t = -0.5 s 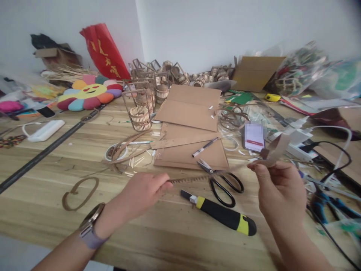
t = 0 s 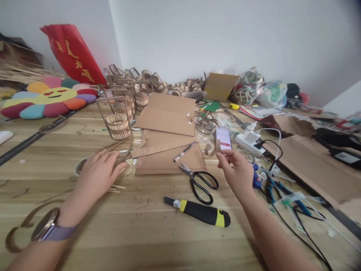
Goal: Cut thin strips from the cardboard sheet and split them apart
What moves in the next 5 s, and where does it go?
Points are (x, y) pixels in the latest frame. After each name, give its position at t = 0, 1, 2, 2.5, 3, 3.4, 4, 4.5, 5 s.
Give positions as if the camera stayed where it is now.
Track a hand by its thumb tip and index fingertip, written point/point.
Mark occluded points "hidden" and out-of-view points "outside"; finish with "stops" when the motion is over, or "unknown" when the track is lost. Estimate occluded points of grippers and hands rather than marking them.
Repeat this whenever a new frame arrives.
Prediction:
black and clear pen: (184, 151) (184, 151) (185, 156) (213, 158) (205, 159) (205, 159) (208, 159) (210, 159) (211, 160)
black-handled scissors: (199, 181) (203, 181) (239, 173) stops
wide flat cardboard strip: (164, 147) (164, 147) (170, 148) (176, 157) (175, 168) (173, 168) (175, 167) stops
left hand: (122, 162)/(118, 154) (145, 173)/(152, 171) (156, 161)/(156, 160) (155, 160)/(159, 157) (155, 166)/(161, 165) (148, 168)/(155, 165) (147, 169)/(156, 164) (149, 175)/(156, 165) (149, 175)/(156, 165)
right hand: (218, 152)/(220, 154) (206, 185)/(203, 177) (193, 156)/(184, 153) (207, 160)/(199, 156) (196, 170)/(196, 165) (197, 171)/(196, 165) (201, 169)/(199, 164) (206, 170)/(202, 166) (207, 171)/(202, 167)

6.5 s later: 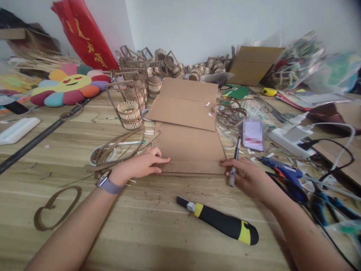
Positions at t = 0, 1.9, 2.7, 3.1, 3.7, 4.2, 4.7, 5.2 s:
black and yellow utility knife: (220, 221) (220, 221) (220, 221) (207, 214) (195, 185) (217, 172) stops
black and clear pen: (235, 160) (234, 160) (217, 151) (213, 154) stops
right hand: (227, 171)/(221, 168) (230, 172)/(221, 169) (228, 157)/(230, 139) (206, 224)/(196, 205) (187, 184)/(188, 185) (207, 169)/(202, 164) stops

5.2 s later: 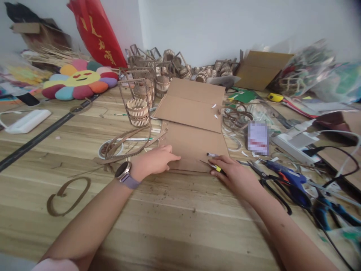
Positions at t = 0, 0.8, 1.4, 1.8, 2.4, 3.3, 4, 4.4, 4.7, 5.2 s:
black and yellow utility knife: (223, 172) (227, 168) (240, 167) (244, 169) (240, 171) stops
left hand: (166, 167)/(178, 159) (163, 159)/(169, 157) (163, 157)/(173, 154) (163, 158)/(173, 156) (164, 163)/(174, 158) (163, 166)/(174, 159) (164, 165)/(181, 164) (163, 164)/(180, 164) (163, 163)/(181, 163) (166, 166)/(184, 163)
right hand: (213, 169)/(208, 162) (217, 166)/(215, 160) (227, 165)/(220, 157) (232, 166)/(223, 158) (230, 170)/(221, 162) (230, 170)/(221, 162) (234, 172)/(222, 163) (235, 172)/(221, 163) (232, 171)/(222, 163) (231, 171)/(222, 164)

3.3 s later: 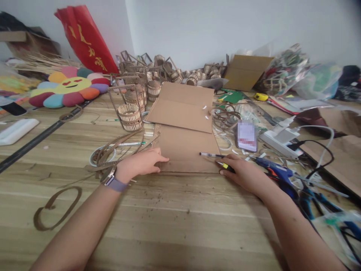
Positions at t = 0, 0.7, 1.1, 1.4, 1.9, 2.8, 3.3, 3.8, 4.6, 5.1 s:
black and yellow utility knife: (231, 169) (233, 169) (233, 169) (234, 168) (233, 169) (232, 169) (232, 169) (230, 176) (245, 199) (254, 203)
wide flat cardboard strip: (191, 166) (189, 166) (189, 166) (190, 167) (190, 166) (190, 166) (189, 166) (189, 165) (194, 195) (196, 196)
cardboard sheet with small holes: (187, 148) (187, 148) (187, 148) (187, 148) (187, 148) (187, 148) (186, 148) (185, 149) (188, 168) (188, 168)
left hand: (157, 170)/(168, 162) (158, 168)/(174, 166) (156, 168)/(174, 166) (156, 166)/(175, 165) (159, 169)/(178, 164) (159, 167)/(178, 165) (158, 172)/(162, 174) (158, 172)/(164, 170) (159, 197)/(161, 205) unknown
right hand: (222, 169)/(213, 162) (225, 170)/(214, 163) (226, 170)/(214, 162) (224, 169)/(215, 162) (223, 169)/(214, 163) (223, 168)/(213, 162) (222, 170)/(213, 163) (224, 176)/(215, 167) (229, 195)/(220, 186) (235, 200)/(225, 189)

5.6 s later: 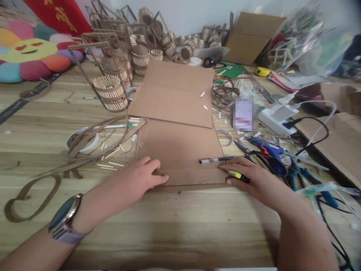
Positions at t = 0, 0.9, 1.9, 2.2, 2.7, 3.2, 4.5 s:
black and yellow utility knife: (244, 178) (245, 177) (241, 177) (252, 169) (218, 135) stops
black and clear pen: (220, 160) (220, 160) (220, 160) (220, 160) (220, 160) (219, 165) (209, 204)
left hand: (144, 177)/(168, 180) (142, 183)/(159, 177) (158, 175)/(178, 174) (174, 179)/(179, 176) (157, 172)/(187, 177) (158, 171)/(187, 177) (171, 177)/(187, 179)
right hand: (226, 177)/(217, 168) (226, 176)/(217, 168) (226, 177)/(217, 168) (231, 168)/(223, 159) (230, 155)/(222, 155) (238, 165)/(232, 164) (184, 192)/(185, 196)

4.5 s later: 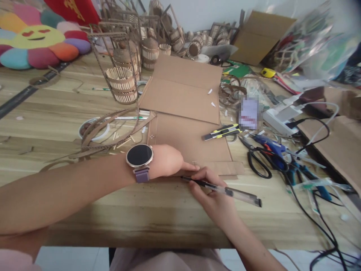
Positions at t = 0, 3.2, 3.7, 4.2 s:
black and clear pen: (222, 190) (175, 201) (221, 193) (224, 148)
right hand: (194, 181)/(196, 184) (156, 189)/(152, 189) (197, 182)/(195, 185) (228, 145)/(223, 142)

